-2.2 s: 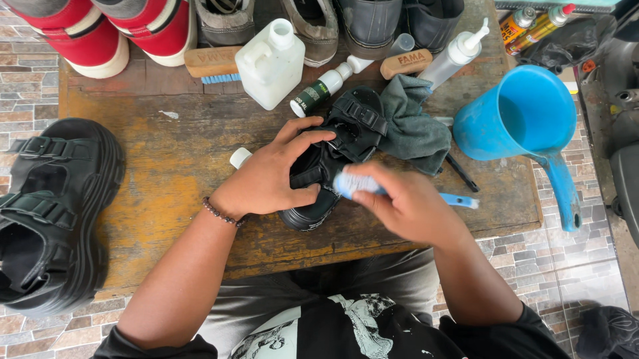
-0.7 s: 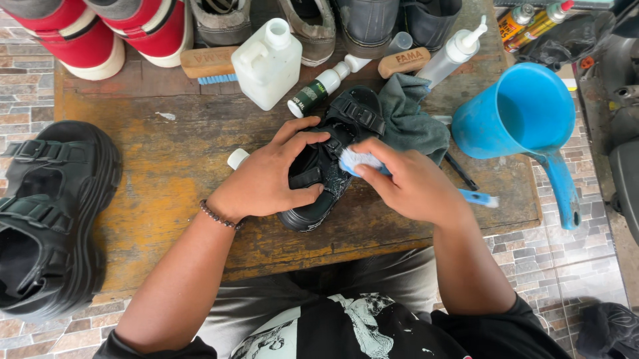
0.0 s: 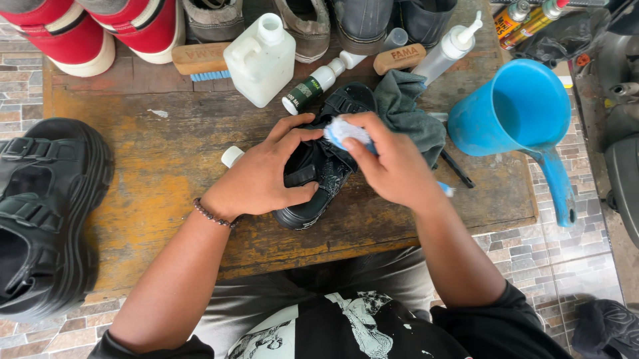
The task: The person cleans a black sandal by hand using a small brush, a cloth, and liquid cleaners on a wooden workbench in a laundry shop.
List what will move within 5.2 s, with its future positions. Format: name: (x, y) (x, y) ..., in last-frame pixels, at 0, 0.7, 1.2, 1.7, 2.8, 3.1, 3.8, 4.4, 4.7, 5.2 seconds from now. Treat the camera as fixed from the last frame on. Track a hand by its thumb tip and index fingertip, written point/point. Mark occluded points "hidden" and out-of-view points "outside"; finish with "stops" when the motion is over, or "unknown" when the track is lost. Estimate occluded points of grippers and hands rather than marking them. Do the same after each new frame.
blue long-handled brush: (371, 147) (378, 162) (357, 170) (375, 179) (372, 190) (364, 170) (359, 172) (378, 164) (385, 171) (377, 173)
right hand: (351, 143)/(343, 127) (355, 160)/(349, 144) (330, 172)/(322, 154) (354, 177)/(342, 165) (349, 192)/(336, 172) (341, 169)/(332, 151) (335, 173)/(320, 163) (352, 168)/(337, 152) (363, 171)/(345, 154) (355, 179)/(336, 162)

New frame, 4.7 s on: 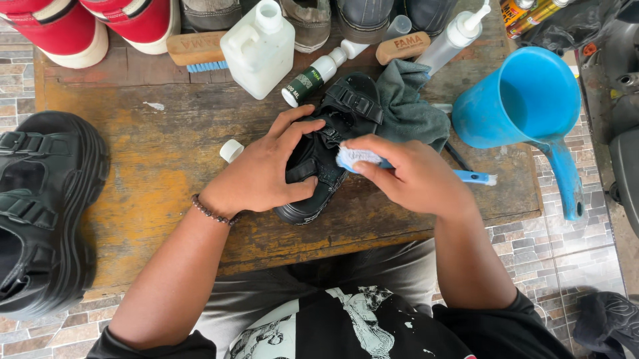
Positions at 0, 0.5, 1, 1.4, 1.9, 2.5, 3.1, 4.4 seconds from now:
blue long-handled brush: (387, 165) (379, 166) (379, 140) (378, 141) (372, 161) (381, 162) (370, 165) (370, 179)
left hand: (310, 184)/(324, 126) (312, 184)/(323, 129) (310, 182)/(316, 132) (312, 183)/(315, 134) (312, 183)/(314, 133) (308, 184)/(316, 133) (310, 183)/(318, 133) (310, 165)/(319, 131)
right hand: (364, 165)/(346, 147) (356, 173)/(337, 156) (354, 130)/(339, 118) (354, 130)/(339, 120) (349, 159)/(337, 135) (361, 157)/(352, 131) (346, 164)/(333, 139) (350, 180)/(333, 149)

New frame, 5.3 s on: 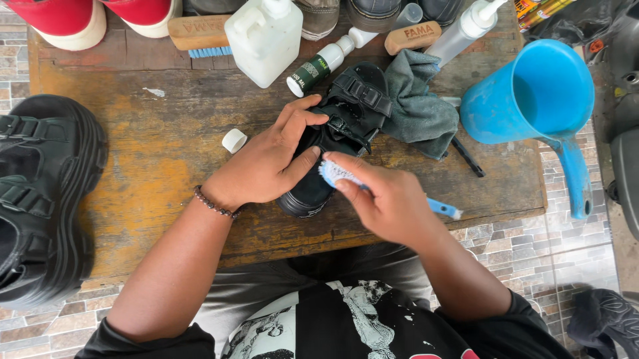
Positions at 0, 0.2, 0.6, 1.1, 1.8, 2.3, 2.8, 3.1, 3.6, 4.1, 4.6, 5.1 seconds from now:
blue long-handled brush: (370, 185) (352, 206) (378, 158) (364, 182) (370, 183) (353, 206) (357, 198) (351, 212) (386, 159) (367, 182) (352, 205) (388, 150)
left hand: (312, 148)/(327, 123) (310, 145)/(325, 121) (309, 147)/(327, 121) (299, 138)/(325, 120) (310, 144)/(325, 120) (310, 143)/(327, 123) (309, 142)/(326, 121) (308, 140)/(325, 120) (313, 149)/(325, 122) stops
right hand: (337, 195)/(321, 164) (322, 215)/(302, 185) (353, 154)/(343, 118) (341, 183)/(322, 151) (352, 188)/(333, 156) (325, 205)/(307, 177) (328, 202)/(313, 170) (326, 221)/(311, 191) (361, 151)/(353, 118) (343, 179)/(328, 147) (320, 206)/(302, 175) (363, 145)/(356, 114)

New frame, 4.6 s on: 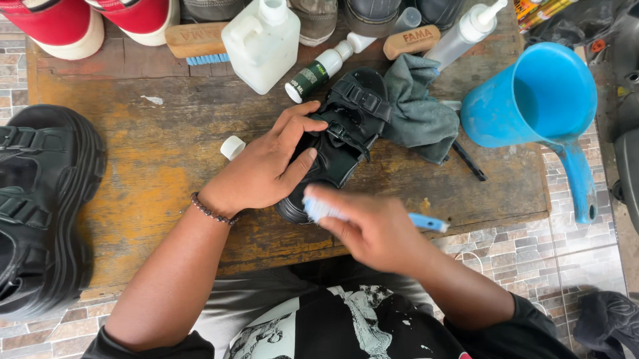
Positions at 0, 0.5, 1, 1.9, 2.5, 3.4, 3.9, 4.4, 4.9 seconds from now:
black buckled sandal: (333, 145) (333, 146) (337, 144) (339, 145) (341, 140) (366, 137) (349, 131) (345, 131) (359, 130)
blue long-handled brush: (352, 212) (388, 156) (423, 139) (392, 181) stops
small black brush: (467, 160) (467, 160) (467, 160) (467, 160) (467, 160) (467, 160) (445, 134) (455, 148) (401, 166)
white bottle cap: (233, 148) (233, 148) (233, 148) (220, 137) (211, 125) stops
left hand: (309, 150)/(326, 128) (311, 154)/(329, 127) (327, 172)/(321, 109) (298, 136)/(313, 99) (332, 185)/(335, 110) (360, 187)/(366, 116) (415, 154)/(433, 123) (417, 151)/(427, 122) (353, 209)/(336, 140)
right hand: (320, 215)/(302, 183) (363, 152)/(356, 121) (398, 131)/(408, 102) (351, 173)/(353, 146) (411, 160)/(406, 138) (419, 168)/(406, 142) (452, 146)/(455, 132) (459, 154)/(463, 149) (412, 180)/(403, 147)

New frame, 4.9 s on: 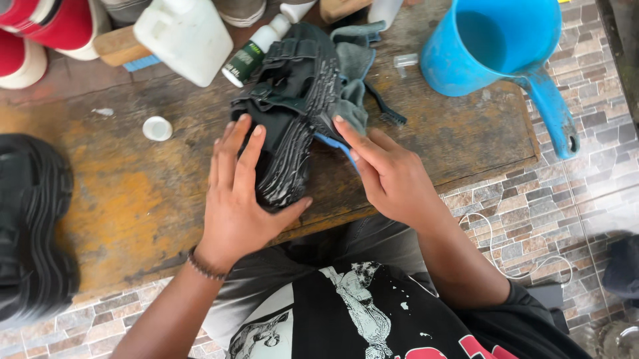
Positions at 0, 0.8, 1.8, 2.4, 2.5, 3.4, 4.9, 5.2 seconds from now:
small black brush: (344, 143) (310, 135) (308, 136) (301, 185) (300, 193) (305, 197) (291, 183) (315, 128)
left hand: (307, 196)/(261, 130) (294, 210)/(261, 138) (289, 198)/(261, 134) (290, 201)/(261, 134) (284, 204)/(258, 132) (286, 207)/(259, 135) (287, 203)/(256, 134) (288, 201)/(258, 135)
right hand: (359, 156)/(339, 123) (338, 143)/(307, 113) (329, 144)/(306, 119) (322, 145)/(295, 121) (323, 196)/(269, 182) (330, 199)/(274, 187) (310, 180)/(270, 166) (343, 125)/(304, 97)

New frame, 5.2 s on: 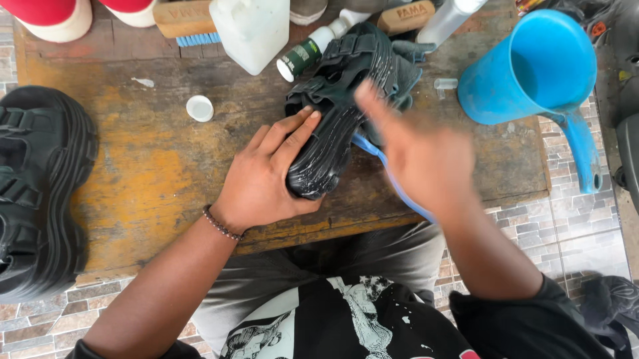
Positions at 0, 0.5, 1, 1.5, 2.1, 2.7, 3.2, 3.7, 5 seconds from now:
black buckled sandal: (338, 110) (342, 109) (339, 108) (337, 108) (338, 125) (340, 126) (338, 125) stops
small black brush: (375, 118) (385, 113) (384, 113) (395, 89) (390, 127) (405, 109) (381, 141) (352, 178) (386, 113)
left hand: (323, 190)/(315, 116) (325, 187)/(318, 116) (321, 188)/(314, 114) (322, 188)/(315, 115) (304, 209)/(312, 126) (306, 209)/(314, 128) stops
right hand: (394, 121)/(366, 86) (407, 119)/(373, 85) (400, 122)/(376, 89) (403, 104)/(390, 70) (403, 140)/(377, 109) (413, 122)/(403, 85) (391, 147)/(366, 116) (361, 188)/(330, 163) (399, 129)/(372, 87)

